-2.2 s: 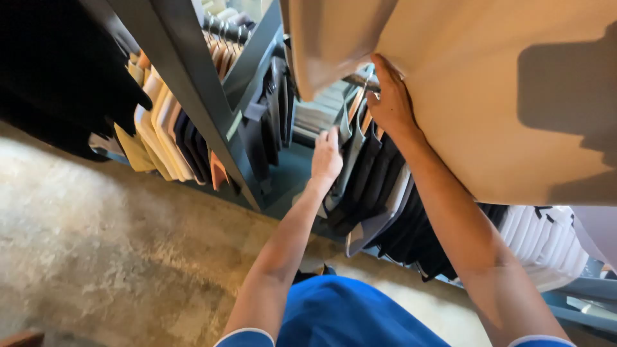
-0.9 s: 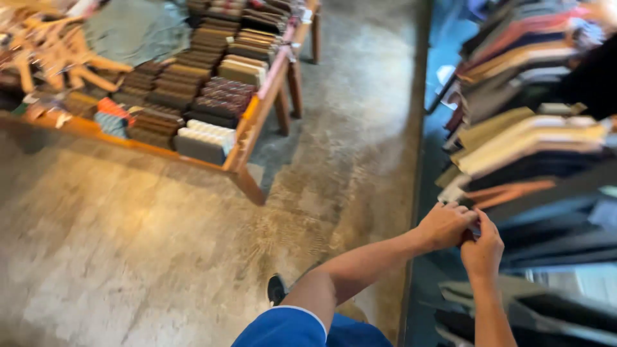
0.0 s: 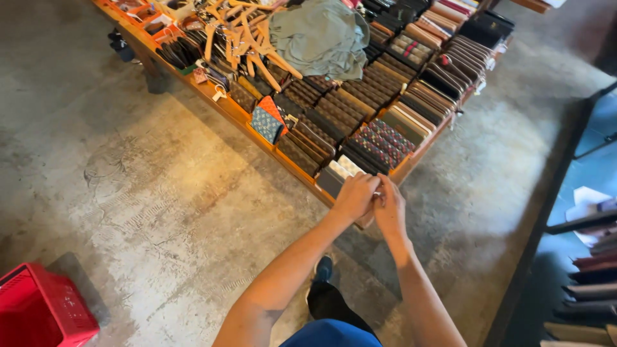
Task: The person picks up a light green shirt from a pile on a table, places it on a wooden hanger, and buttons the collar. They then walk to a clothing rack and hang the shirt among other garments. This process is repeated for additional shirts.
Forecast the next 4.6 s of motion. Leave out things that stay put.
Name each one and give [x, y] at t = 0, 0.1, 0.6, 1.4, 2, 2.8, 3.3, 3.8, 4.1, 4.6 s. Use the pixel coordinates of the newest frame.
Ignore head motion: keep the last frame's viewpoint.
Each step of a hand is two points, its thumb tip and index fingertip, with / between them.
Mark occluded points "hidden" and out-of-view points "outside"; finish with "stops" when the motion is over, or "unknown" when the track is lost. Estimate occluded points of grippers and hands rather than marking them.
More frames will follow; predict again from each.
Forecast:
light green polo shirt: [320, 39] [320, 39] [320, 39] [320, 39] [312, 33] outside [331, 102] stops
wooden hanger with brown tag: [267, 50] [267, 50] [267, 50] [267, 50] [267, 50] [267, 50] [267, 50] [263, 47] [266, 56] [278, 32]
left hand: [378, 196]/[377, 188] [362, 176]/[361, 169] [319, 92]/[322, 83] [326, 29]/[328, 24] [331, 14]/[329, 12] outside [291, 48]/[291, 47] [257, 46]/[259, 46] [254, 45]/[257, 47] [260, 17]/[262, 28]
right hand: [377, 199]/[378, 176] [360, 177]/[361, 155] [325, 89]/[324, 69] [325, 26]/[330, 15] [328, 35]/[330, 28] outside [291, 43]/[286, 32] [268, 48]/[267, 39] [274, 60]/[278, 56] [265, 36]/[266, 37]

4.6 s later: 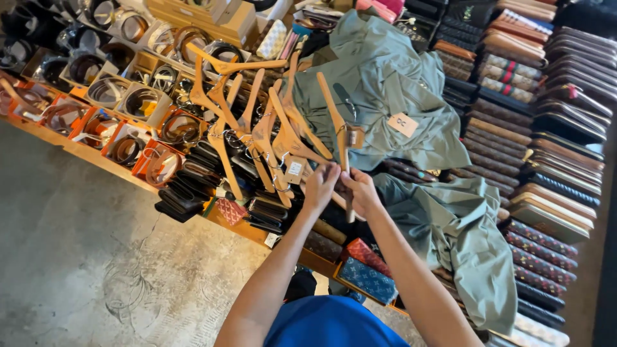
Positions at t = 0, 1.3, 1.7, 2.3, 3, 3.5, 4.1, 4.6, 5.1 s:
light green polo shirt: [453, 231] [467, 255] [479, 262] [472, 259] [496, 275] [506, 280] stops
wooden hanger with brown tag: [342, 135] [443, 184] [467, 207] [447, 201] [464, 231] [469, 231] [439, 220] [446, 224] [436, 225]
left hand: [339, 168]/[336, 168] [462, 219]/[463, 210] [482, 229]/[475, 221] [467, 228]/[462, 216] [480, 254]/[479, 236] [478, 248]/[479, 238] [462, 255]/[455, 242] [462, 255]/[455, 245] [460, 258]/[452, 249]
right hand: [340, 174]/[339, 168] [462, 242]/[466, 243] [481, 246]/[507, 248] [484, 241]/[497, 230] [477, 247]/[472, 249] [480, 246]/[477, 252] [469, 250]/[464, 256] [466, 256]/[461, 263] [484, 256]/[478, 261]

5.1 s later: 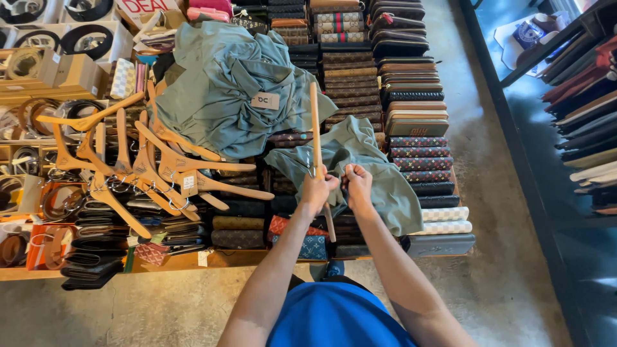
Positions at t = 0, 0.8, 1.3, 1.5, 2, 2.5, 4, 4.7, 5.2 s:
light green polo shirt: [359, 173] [351, 178] [358, 173] [364, 171] [348, 149] [252, 185] [430, 308] [493, 334] outside
wooden hanger with brown tag: [319, 166] [300, 173] [303, 171] [299, 176] [303, 133] [219, 125] [507, 208] [536, 223] [572, 279]
left hand: [336, 178]/[328, 175] [314, 180]/[305, 164] [314, 178]/[310, 162] [305, 188]/[304, 176] [316, 139]/[318, 129] [210, 143]/[200, 119] [242, 214]/[242, 191] [266, 200]/[260, 196] [389, 224]/[375, 196]
right hand: [348, 166]/[344, 172] [350, 172]/[346, 170] [374, 146]/[366, 125] [388, 137]/[379, 112] [295, 173]/[288, 141] [320, 127]/[325, 115] [562, 251]/[569, 221] outside outside

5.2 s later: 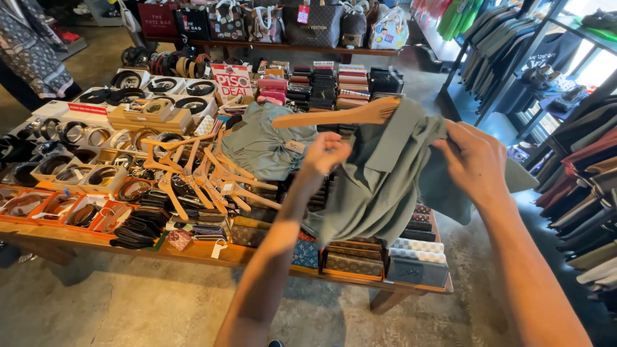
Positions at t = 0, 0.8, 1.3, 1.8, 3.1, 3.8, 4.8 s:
light green polo shirt: [390, 173] [380, 189] [379, 196] [390, 188] [375, 198] [287, 250] [324, 218]
wooden hanger with brown tag: [384, 109] [424, 147] [410, 155] [425, 125] [445, 63] [320, 176] [315, 160]
left hand: [342, 150]/[338, 140] [303, 123]/[314, 118] [316, 143]/[314, 134] [333, 137]/[340, 115] [234, 139]/[235, 99] [252, 203]/[247, 174] [298, 188]/[293, 183]
right hand: [435, 142]/[438, 122] [455, 190]/[454, 181] [451, 191]/[457, 193] [476, 161]/[477, 143] [522, 119]/[543, 51] [351, 205]/[355, 170] [326, 201]/[317, 195]

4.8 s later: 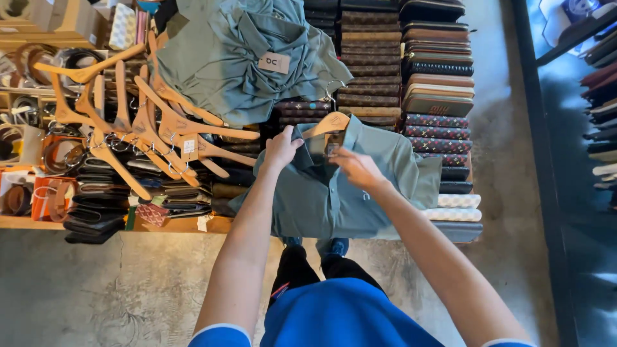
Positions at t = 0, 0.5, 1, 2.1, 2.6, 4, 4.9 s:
left hand: [302, 140]/[292, 127] [327, 176]/[329, 163] [327, 181]/[330, 177] [334, 184]/[332, 173] [333, 183]/[329, 173] [331, 177]/[324, 173] [336, 178]/[327, 173]
right hand: [345, 169]/[332, 161] [344, 173]/[344, 177] [345, 176]/[339, 174] [339, 182]/[340, 175] [336, 186]/[338, 179] [339, 184]/[338, 180] [342, 180]/[337, 174]

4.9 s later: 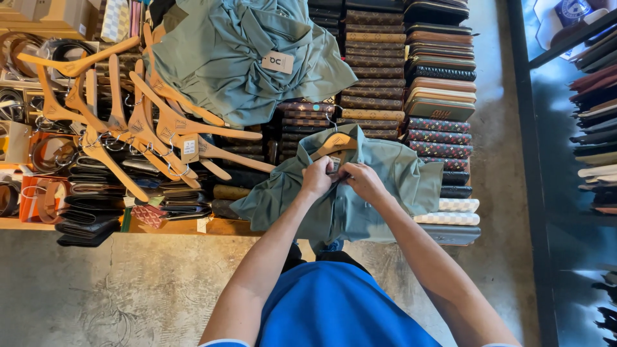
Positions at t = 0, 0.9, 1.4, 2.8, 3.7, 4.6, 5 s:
left hand: [340, 178]/[331, 172] [339, 180]/[331, 174] [339, 180]/[332, 176] [332, 164]/[331, 161] [339, 170]/[333, 164] [335, 167]/[334, 164] [335, 166]/[335, 161]

